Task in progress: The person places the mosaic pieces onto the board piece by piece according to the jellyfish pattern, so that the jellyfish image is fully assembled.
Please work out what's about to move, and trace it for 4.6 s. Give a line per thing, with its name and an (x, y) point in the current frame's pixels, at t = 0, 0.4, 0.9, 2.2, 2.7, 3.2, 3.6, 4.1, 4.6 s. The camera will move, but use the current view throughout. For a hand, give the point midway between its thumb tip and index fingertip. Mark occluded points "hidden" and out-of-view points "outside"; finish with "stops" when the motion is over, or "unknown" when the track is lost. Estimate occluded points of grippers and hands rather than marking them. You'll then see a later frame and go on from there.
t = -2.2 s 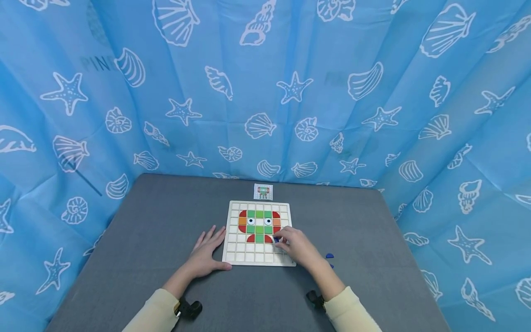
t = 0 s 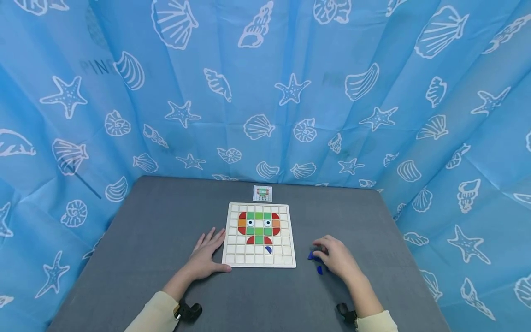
blue semicircular mosaic piece: (328, 256) (328, 256) (326, 257) (296, 245) (273, 255) (270, 258) stops
right hand: (319, 249) (333, 257) (331, 256) (300, 247) (276, 257) (273, 260) (273, 260) (293, 252) (326, 266)

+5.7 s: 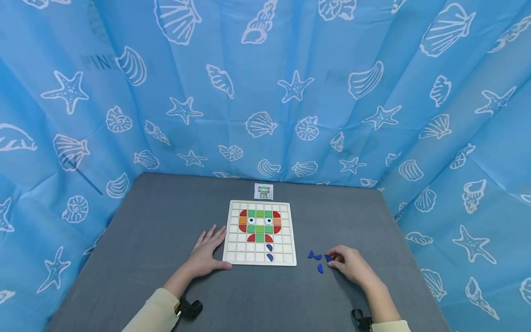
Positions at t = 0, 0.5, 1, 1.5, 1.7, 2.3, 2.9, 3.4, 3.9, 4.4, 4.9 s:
blue semicircular mosaic piece: (329, 258) (309, 246) (279, 241) (264, 243) (262, 245) stops
right hand: (332, 261) (311, 248) (282, 243) (265, 246) (264, 247) (266, 245) (298, 245) (319, 263) (323, 266) stops

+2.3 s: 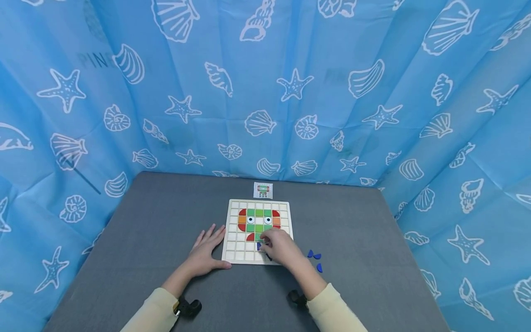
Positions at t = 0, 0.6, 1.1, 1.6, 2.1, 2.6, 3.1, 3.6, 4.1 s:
blue semicircular mosaic piece: (319, 267) hidden hidden (318, 267) (319, 267) (317, 265) (308, 255) (276, 247) (262, 253)
right hand: (265, 244) (297, 245) (318, 263) (323, 265) (321, 269) (321, 269) (309, 256) (278, 249) (264, 255)

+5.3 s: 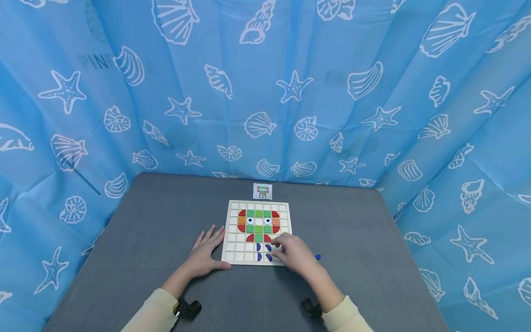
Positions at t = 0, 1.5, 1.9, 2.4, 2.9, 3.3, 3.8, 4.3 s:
blue semicircular mosaic piece: (318, 257) (321, 255) (322, 255) (314, 248) (296, 241) (282, 240) (269, 243) (256, 245)
right hand: (276, 250) (326, 255) (325, 258) (317, 250) (298, 242) (284, 242) (272, 245) (257, 247)

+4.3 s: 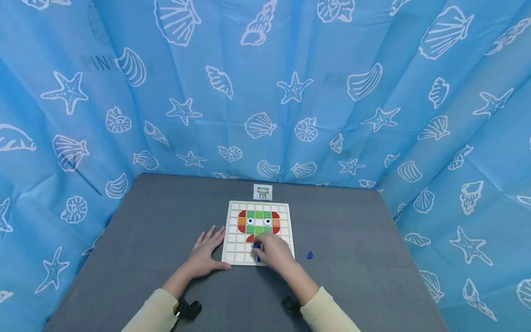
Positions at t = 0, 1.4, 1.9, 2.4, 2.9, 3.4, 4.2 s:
blue semicircular mosaic piece: (309, 255) (309, 255) (310, 255) (311, 254) (311, 253) (309, 249) (271, 244)
right hand: (257, 247) (277, 242) (301, 244) (314, 256) (314, 255) (311, 250) (275, 245)

